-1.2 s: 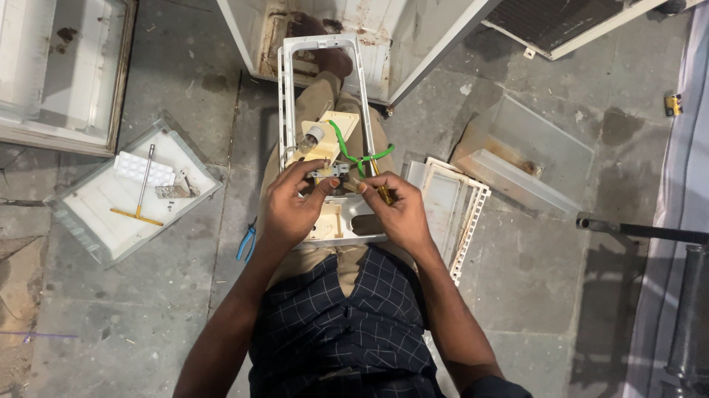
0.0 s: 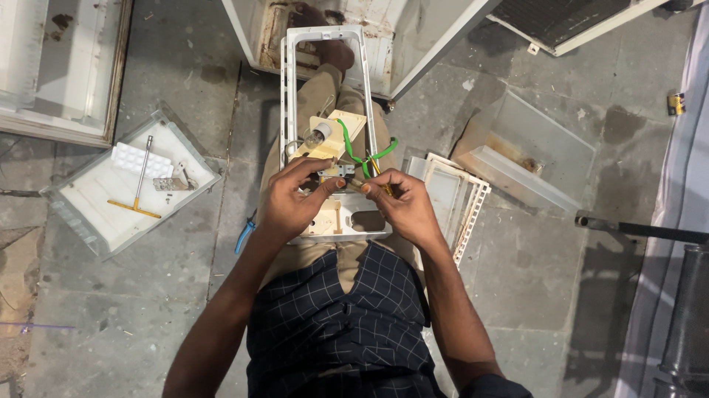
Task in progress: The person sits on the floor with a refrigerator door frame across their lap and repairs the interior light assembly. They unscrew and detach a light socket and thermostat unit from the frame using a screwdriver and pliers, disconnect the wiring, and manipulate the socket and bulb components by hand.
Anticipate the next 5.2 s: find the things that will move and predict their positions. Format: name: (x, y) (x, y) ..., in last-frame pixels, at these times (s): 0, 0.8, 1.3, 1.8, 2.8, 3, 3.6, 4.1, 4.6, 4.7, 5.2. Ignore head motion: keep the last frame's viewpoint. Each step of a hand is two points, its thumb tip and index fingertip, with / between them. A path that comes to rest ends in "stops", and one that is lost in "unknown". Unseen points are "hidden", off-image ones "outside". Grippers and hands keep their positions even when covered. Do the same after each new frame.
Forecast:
grey metal thermostat unit: (336, 171) (336, 172) (336, 176) (335, 177) (332, 178) (330, 178) (307, 183) (296, 184) stops
cream plate with light socket and bulb: (333, 133) (333, 130) (329, 129) (330, 127) (330, 127) (331, 129) (330, 137) (331, 142) (342, 148) stops
green sleeved wiring harness: (363, 160) (363, 160) (364, 156) (363, 156) (363, 157) (362, 160) (357, 168) (365, 169) (392, 195) (390, 198) (383, 191)
yellow-handled screwdriver: (385, 186) (382, 185) (381, 183) (379, 190) (377, 192) (371, 192) (419, 175) (402, 140) (437, 164) (435, 167) (423, 194)
left hand: (342, 184)/(332, 162) (339, 182)/(331, 163) (340, 189)/(332, 172) (341, 189)/(330, 172) (339, 189)/(327, 170) (336, 186)/(326, 169) (313, 187)/(308, 177) (304, 183)/(303, 180) (311, 176)/(308, 170) (312, 175)/(308, 170) (315, 172)/(309, 166)
right hand: (367, 187)/(368, 190) (362, 187)/(362, 189) (362, 188)/(361, 188) (355, 190)/(357, 189) (350, 194)/(354, 193) (350, 193)/(352, 184) (404, 166)/(413, 145) (401, 131)/(401, 115) (450, 158)/(446, 156) (452, 167)/(446, 173) (441, 198)/(441, 207)

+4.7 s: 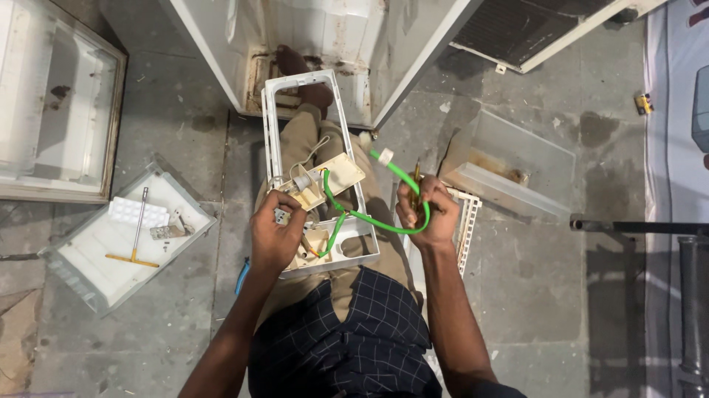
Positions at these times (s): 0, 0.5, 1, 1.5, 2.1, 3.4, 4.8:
grey metal thermostat unit: (284, 217) (285, 215) (284, 214) (284, 214) (285, 213) (290, 221) (356, 208)
green sleeved wiring harness: (377, 223) (368, 218) (359, 221) (347, 208) (349, 203) (351, 208) (377, 184)
yellow-handled screwdriver: (415, 190) (406, 217) (390, 251) (377, 258) (384, 253) hidden (386, 220)
left hand: (299, 210)/(295, 206) (302, 206)/(296, 202) (301, 208)/(296, 202) (300, 206)/(295, 201) (301, 205)/(295, 200) (308, 205)/(298, 202) (289, 208)/(282, 192)
right hand: (430, 188)/(426, 194) (424, 218)/(425, 228) (399, 265)/(387, 246) (392, 278)/(361, 282) (380, 275)/(359, 269) (326, 252)/(324, 218) (381, 222)/(390, 210)

